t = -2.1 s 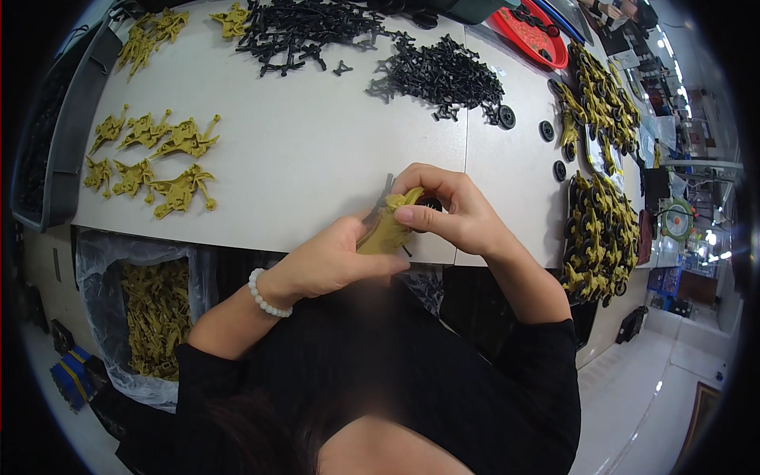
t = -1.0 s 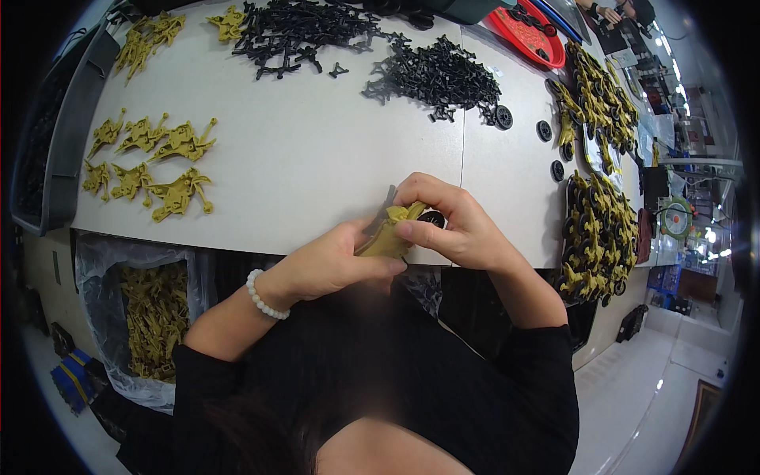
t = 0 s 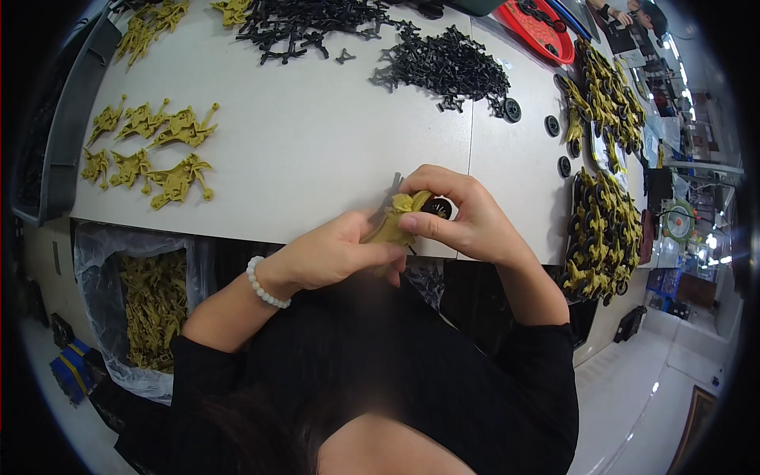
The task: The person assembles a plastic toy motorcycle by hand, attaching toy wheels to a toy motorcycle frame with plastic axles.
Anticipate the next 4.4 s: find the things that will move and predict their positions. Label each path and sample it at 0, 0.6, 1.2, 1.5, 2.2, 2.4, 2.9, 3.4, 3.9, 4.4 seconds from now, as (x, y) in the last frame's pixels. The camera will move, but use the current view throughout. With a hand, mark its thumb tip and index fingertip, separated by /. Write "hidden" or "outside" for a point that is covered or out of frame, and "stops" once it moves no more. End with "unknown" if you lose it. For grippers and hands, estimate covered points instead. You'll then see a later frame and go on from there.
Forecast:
yellow toy motorcycle: (397, 222) (405, 215) (409, 224) (408, 225) (394, 207) (391, 197) (390, 193) stops
left hand: (405, 250)/(408, 251) (399, 249)/(394, 222) (411, 256)/(403, 225) (404, 259)/(397, 216) (388, 223)/(385, 196) (382, 211)/(379, 190) (378, 204)/(376, 188) (367, 200)/(364, 183) (364, 203)/(366, 175) (344, 197)/(348, 182)
right hand: (402, 222)/(401, 196) (426, 204)/(429, 188) (427, 195)/(420, 193) (427, 201)/(419, 199) (427, 184)/(415, 178) (422, 177)/(409, 170) (428, 173)/(411, 169) (415, 179)/(414, 179) (416, 209)/(416, 166) (424, 197)/(417, 169)

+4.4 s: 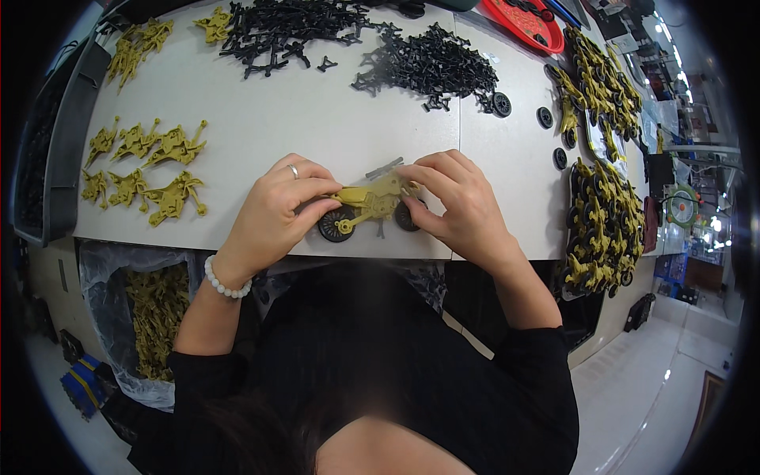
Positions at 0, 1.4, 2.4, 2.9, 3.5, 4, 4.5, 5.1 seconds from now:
yellow toy motorcycle: (373, 198) (369, 200) (382, 204) (389, 207) (397, 236) (394, 273) (395, 259) (391, 218)
left hand: (333, 204)/(335, 189) (324, 204)/(332, 191) (357, 220)/(354, 196) (366, 230)/(365, 205) (377, 254)/(375, 240) (390, 288)/(395, 267) (381, 263)/(397, 257) (383, 242)/(394, 220)
right hand: (414, 200)/(404, 172) (410, 198)/(407, 171) (400, 185)/(407, 170) (407, 191)/(415, 167) (398, 252)/(406, 221) (410, 288)/(408, 265) (426, 297)/(440, 265) (407, 249)/(418, 226)

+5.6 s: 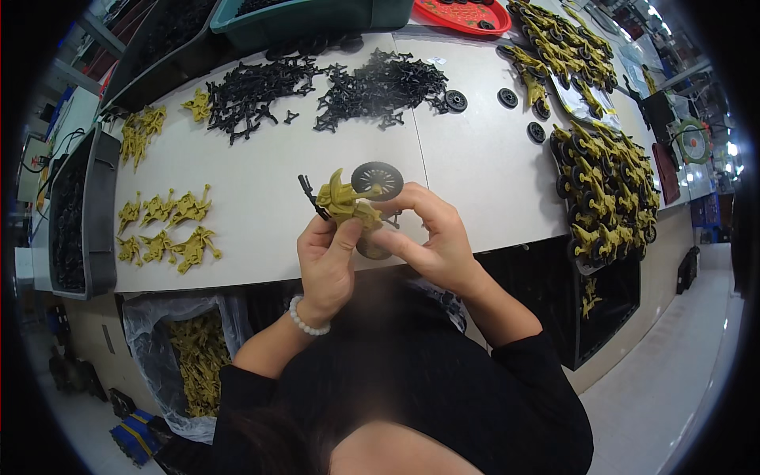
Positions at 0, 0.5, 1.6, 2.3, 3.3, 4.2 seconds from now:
yellow toy motorcycle: (354, 205) (387, 211) (631, 195) hidden hidden hidden
yellow motorcycle frame half: (194, 247) (194, 247) (194, 247) (234, 232) (370, 222) (368, 215)
yellow motorcycle frame half: (189, 208) (189, 208) (189, 208) (222, 194) (335, 166) (335, 166)
small black kickstand: hidden (428, 221) (428, 221) (428, 221) (429, 211) (391, 220)
left hand: (350, 223)/(358, 204) (383, 222)/(386, 208) (319, 198)/(304, 163) (267, 250)/(226, 188) (372, 243)/(350, 217) (378, 219)/(388, 231)
right hand: (378, 238)/(383, 209) (415, 235)/(416, 206) (628, 188)/(631, 182) (455, 218)/(454, 198) (434, 217)/(436, 205) (409, 227)/(402, 215)

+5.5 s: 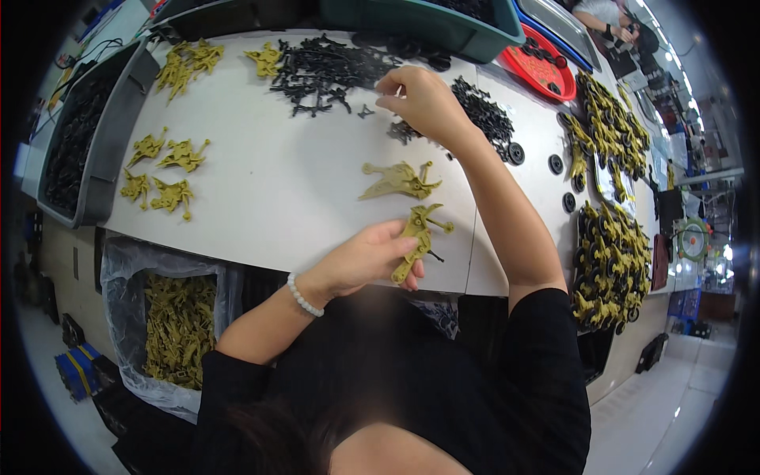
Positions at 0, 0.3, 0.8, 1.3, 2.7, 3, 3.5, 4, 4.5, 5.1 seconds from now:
yellow motorcycle frame half: (417, 235) (416, 235) (414, 238) (415, 240) (424, 259) (419, 261) (426, 246) (420, 242) stops
small black kickstand: (435, 255) (436, 256) (432, 259) (430, 260) (433, 281) (435, 277) (437, 271) (437, 263) (439, 255) (441, 251)
black toy handlebar: hidden (338, 97) (455, 173) (482, 209) (422, 236) (419, 236) (419, 216) (413, 209) (411, 200) (411, 200)
black toy wheel: (515, 153) (515, 153) (515, 153) (515, 153) (515, 153) (515, 153) (518, 153) (552, 161) (507, 186) (459, 227)
black toy wheel: (555, 164) (555, 164) (555, 164) (555, 164) (555, 164) (555, 164) (555, 164) hidden hidden (475, 230)
left hand: (412, 238)/(425, 240) (411, 238)/(426, 243) (409, 247)/(429, 238) (406, 250)/(424, 239) (419, 260)/(424, 270) (420, 262)/(425, 271) (415, 252)/(432, 244) (403, 222)/(431, 236) (394, 208)/(432, 231) (405, 211)/(430, 231)
right hand: (379, 104)/(383, 93) (344, 102)/(346, 86) (458, 179)/(447, 158) (479, 217)/(486, 203) (437, 232)/(429, 226) (434, 238)/(427, 231) (513, 165)/(519, 139) (550, 169)/(555, 151) (504, 202)/(505, 177) (464, 242)/(460, 216)

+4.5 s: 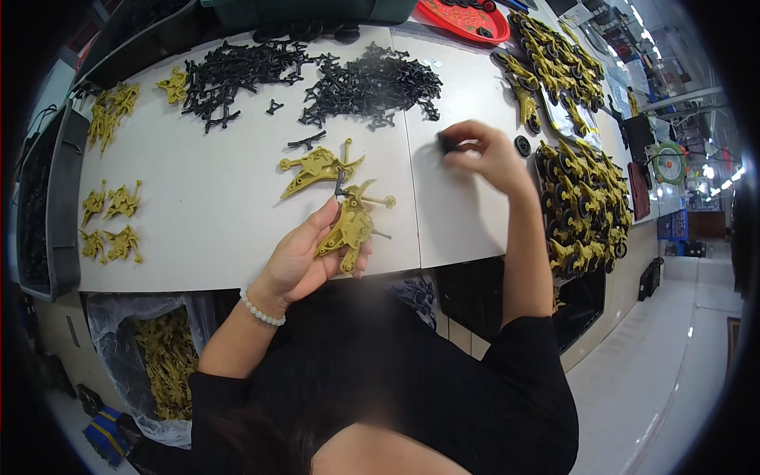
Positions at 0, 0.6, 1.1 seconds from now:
black toy wheel: (448, 144) (394, 200) (386, 197)
right hand: (449, 161)/(445, 134) (406, 215)/(392, 188) (406, 223)/(402, 181)

